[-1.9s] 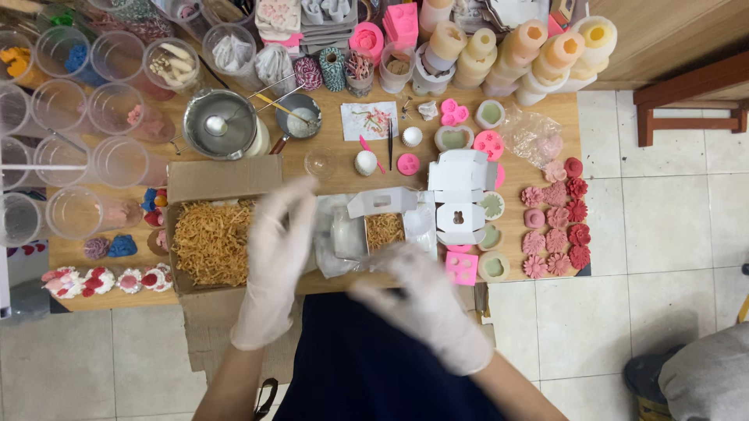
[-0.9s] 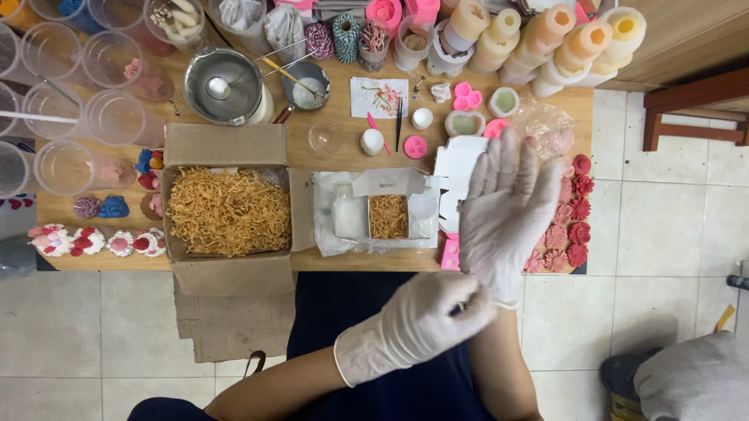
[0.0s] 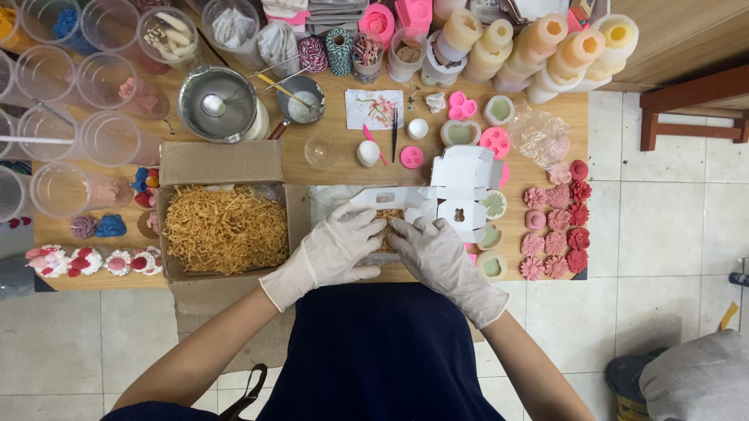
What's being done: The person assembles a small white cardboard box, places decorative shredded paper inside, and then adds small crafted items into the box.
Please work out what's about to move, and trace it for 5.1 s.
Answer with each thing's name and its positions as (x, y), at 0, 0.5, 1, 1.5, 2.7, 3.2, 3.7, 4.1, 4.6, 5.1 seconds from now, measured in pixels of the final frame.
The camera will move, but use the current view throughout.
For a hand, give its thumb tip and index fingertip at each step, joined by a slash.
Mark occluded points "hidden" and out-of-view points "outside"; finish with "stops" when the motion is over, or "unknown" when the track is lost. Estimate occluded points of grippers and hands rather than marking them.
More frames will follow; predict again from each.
small white cardboard box with shredded paper: (389, 218) (390, 219) (389, 223) (324, 211) stops
white scalloped paper liner: hidden hidden hidden hidden (277, 266) (211, 275) (236, 256) (254, 245) (253, 243) (269, 239)
left hand: (375, 274)/(376, 241) (376, 275)/(376, 244) (382, 276)/(378, 244) (389, 260)/(377, 246) (262, 264)/(273, 241) (123, 240)/(117, 229) (132, 196)/(124, 196) (141, 196)/(128, 195) (154, 188)/(101, 189) (164, 188)/(167, 167)
right hand: (403, 252)/(391, 237) (411, 256)/(399, 237) (395, 258)/(403, 238) (431, 218)/(441, 211) (299, 258)/(304, 256) (218, 264)/(227, 260) (244, 245)/(250, 237) (264, 233)/(267, 226) (264, 231)/(267, 226) (278, 227)/(286, 225)

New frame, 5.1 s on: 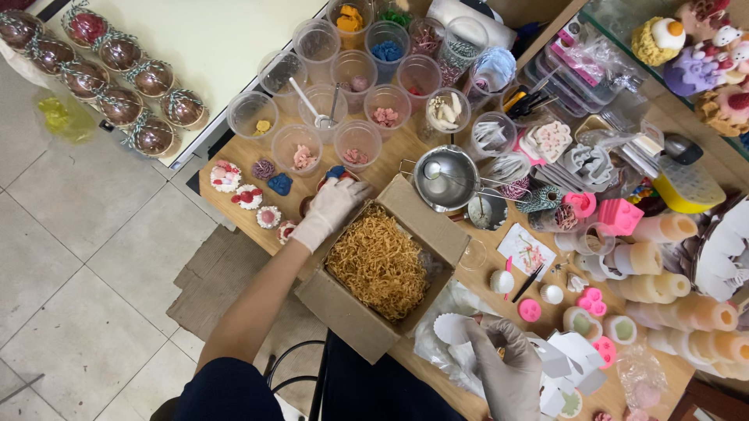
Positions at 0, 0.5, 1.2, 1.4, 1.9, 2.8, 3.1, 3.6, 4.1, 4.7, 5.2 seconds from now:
white scalloped paper liner: (452, 329) (452, 324) (443, 324) (445, 325) (441, 327) (471, 338) (478, 338) (514, 327) (609, 393) (600, 402) (592, 412)
small blue crafted wax piece: (332, 174) (332, 174) (332, 174) (332, 174) (331, 176) (330, 171) (336, 167) (443, 286) (512, 343) (541, 371) (528, 374)
left hand: (352, 199)/(367, 187) (359, 194)/(361, 194) (342, 196)/(332, 167) (341, 201)/(332, 181) (340, 202)/(346, 191) (340, 199)/(344, 189) (347, 201)/(353, 187) (481, 299)/(493, 282) (557, 366)/(568, 359) (584, 391)/(607, 384) (552, 385)/(566, 377)
right hand: (472, 329)/(475, 330) (472, 325)/(475, 322) (463, 325)/(466, 318) (465, 327)/(468, 321) (464, 327)/(466, 323) (493, 341)/(493, 335) (500, 343)/(502, 334) (537, 338)/(537, 332) (587, 405)/(629, 384) outside/(630, 408) outside/(653, 414)

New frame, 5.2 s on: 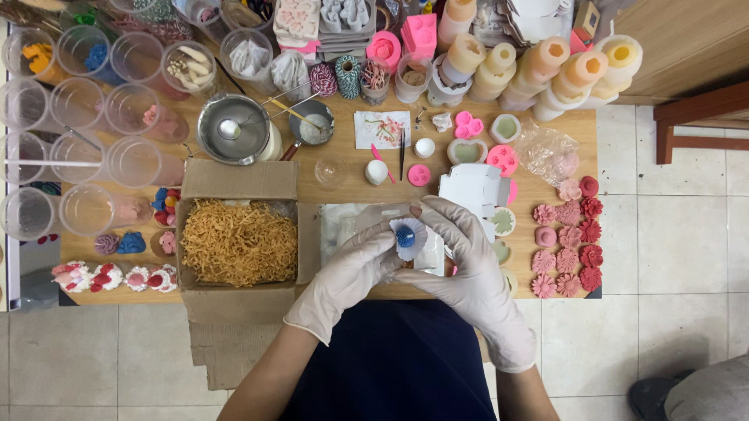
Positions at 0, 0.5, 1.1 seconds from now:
white scalloped paper liner: (407, 241) (401, 264) (393, 273)
small blue crafted wax piece: (405, 236) (400, 258) (391, 269)
left hand: (387, 239)/(399, 223) (389, 254)/(401, 246) (381, 262)/(391, 252)
right hand: (400, 278)/(417, 213) (386, 288)/(392, 233) (385, 283)/(386, 253)

